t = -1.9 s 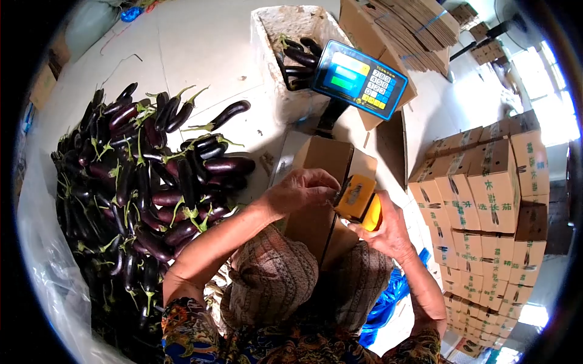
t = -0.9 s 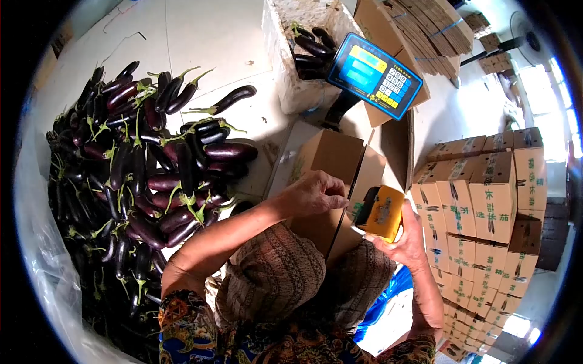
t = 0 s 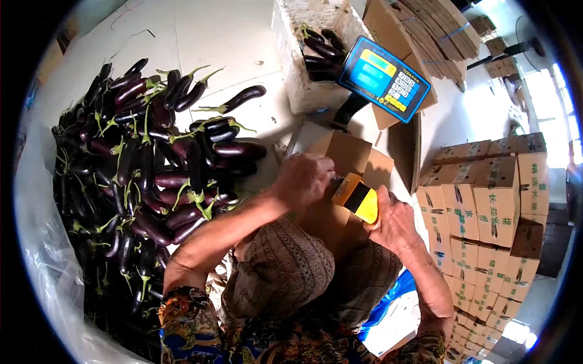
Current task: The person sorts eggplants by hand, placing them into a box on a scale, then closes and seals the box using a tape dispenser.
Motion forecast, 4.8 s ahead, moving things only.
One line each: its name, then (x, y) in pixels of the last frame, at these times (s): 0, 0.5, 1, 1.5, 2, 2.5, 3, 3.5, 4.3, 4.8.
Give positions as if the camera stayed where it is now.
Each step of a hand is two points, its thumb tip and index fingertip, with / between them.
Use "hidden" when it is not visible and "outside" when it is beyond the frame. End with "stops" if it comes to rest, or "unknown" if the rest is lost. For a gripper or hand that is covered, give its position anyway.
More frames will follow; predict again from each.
yellow tape dispenser: (357, 198) (352, 193) (352, 197) (360, 200) (377, 198) (425, 219) (415, 222) (383, 246) (371, 220) (357, 205)
scrap of green-printed tape: (335, 178) (302, 137) (306, 105) (308, 84) stops
left hand: (334, 176)/(329, 178) (305, 125)/(309, 130) (316, 79)/(308, 62) (288, 112)/(291, 109) (338, 179)/(342, 159) (405, 197)/(398, 183) (393, 199)/(393, 191) (373, 214)/(370, 212) (318, 173)/(315, 173) (281, 161)/(281, 168)
right hand: (374, 221)/(381, 197) (371, 214)/(377, 192) (370, 216)/(376, 192) (375, 216)/(382, 192) (390, 221)/(399, 196) (405, 241)/(431, 215) (401, 244)/(425, 214) (383, 257)/(405, 223) (386, 237)/(394, 208) (373, 225)/(380, 197)

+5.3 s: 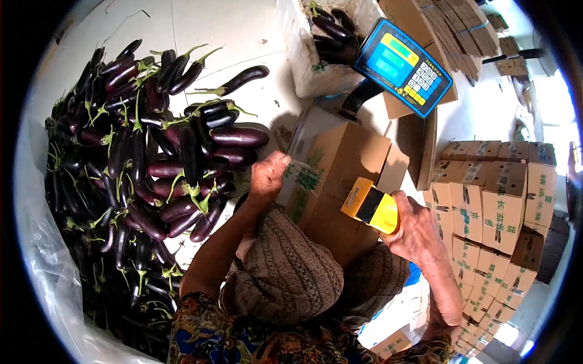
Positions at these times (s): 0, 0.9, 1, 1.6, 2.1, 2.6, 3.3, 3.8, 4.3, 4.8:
yellow tape dispenser: (372, 207) (367, 206) (368, 208) (371, 208) (385, 212) (402, 223) (403, 236) (351, 180) (376, 207) (388, 221)
cardboard box with green print: (348, 187) (346, 186) (350, 188) (376, 198) (381, 207) (387, 206) (357, 205) (371, 202) (352, 196) (361, 192)
left hand: (285, 162)/(286, 167) (299, 173)/(297, 168) (306, 167)/(304, 162) (383, 158)/(389, 137) (381, 156)/(387, 138) (381, 156)/(391, 139) (319, 167)/(323, 175) (336, 142)/(325, 137) (321, 142)/(308, 130) (321, 142)/(304, 133)
right hand: (389, 228)/(394, 200) (384, 222)/(389, 197) (386, 223)/(391, 199) (388, 224)/(395, 201) (400, 224)/(405, 206) (405, 236)/(414, 220) (406, 245)/(416, 229) (362, 203)/(372, 184) (389, 227)/(399, 210) (390, 234)/(403, 221)

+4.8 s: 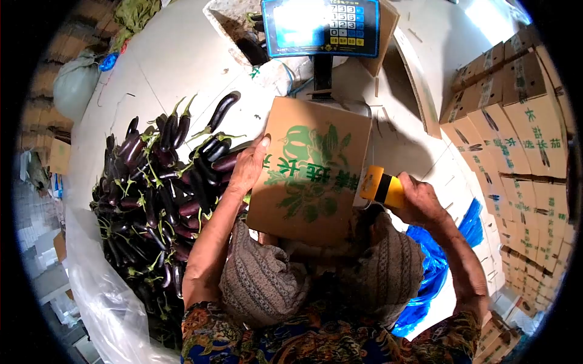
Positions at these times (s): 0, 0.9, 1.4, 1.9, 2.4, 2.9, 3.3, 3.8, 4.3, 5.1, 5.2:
yellow tape dispenser: (383, 188) (402, 196) (307, 157) (323, 171) (387, 193) (381, 192) (369, 179) (438, 182) (373, 164) (430, 194) (428, 189)
cardboard box with green print: (310, 171) (338, 180) (321, 170) (312, 166) (298, 167) (294, 167) (312, 168) (355, 186) (315, 193) (338, 183) (338, 181)
left hand: (266, 139)/(263, 136) (291, 136)/(307, 141) (287, 133)/(284, 118) (277, 129)/(272, 121) (264, 127)/(260, 125) (261, 127)/(257, 130) (287, 130)/(278, 118) (377, 218)/(401, 194) (278, 205)/(277, 205) (283, 120)/(286, 115) (280, 123)/(280, 116)
right hand: (391, 202)/(401, 183) (401, 211)/(413, 187) (333, 175)/(340, 147) (345, 195)/(353, 161) (394, 205)/(406, 190) (389, 208)/(397, 190) (375, 194)/(383, 175) (441, 180)/(442, 161) (372, 157)/(370, 145) (439, 192)/(425, 177) (436, 187)/(428, 170)

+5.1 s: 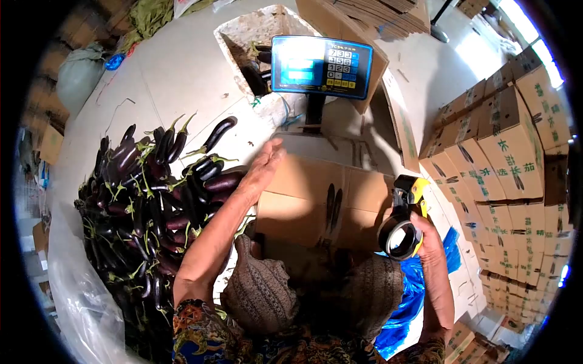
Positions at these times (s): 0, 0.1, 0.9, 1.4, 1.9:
yellow tape dispenser: (404, 218) (403, 214) (338, 194) (322, 202) (333, 196)
cardboard box with green print: (323, 207) (324, 206) (299, 198) stops
left hand: (280, 149)/(283, 145) (277, 151)/(277, 145) (295, 177)/(308, 191) (209, 171)/(211, 176) (212, 171)/(215, 179)
right hand: (412, 216)/(401, 204) (409, 212)/(403, 198) (334, 222)/(347, 180) (332, 218)/(340, 188) (342, 221)/(350, 185)

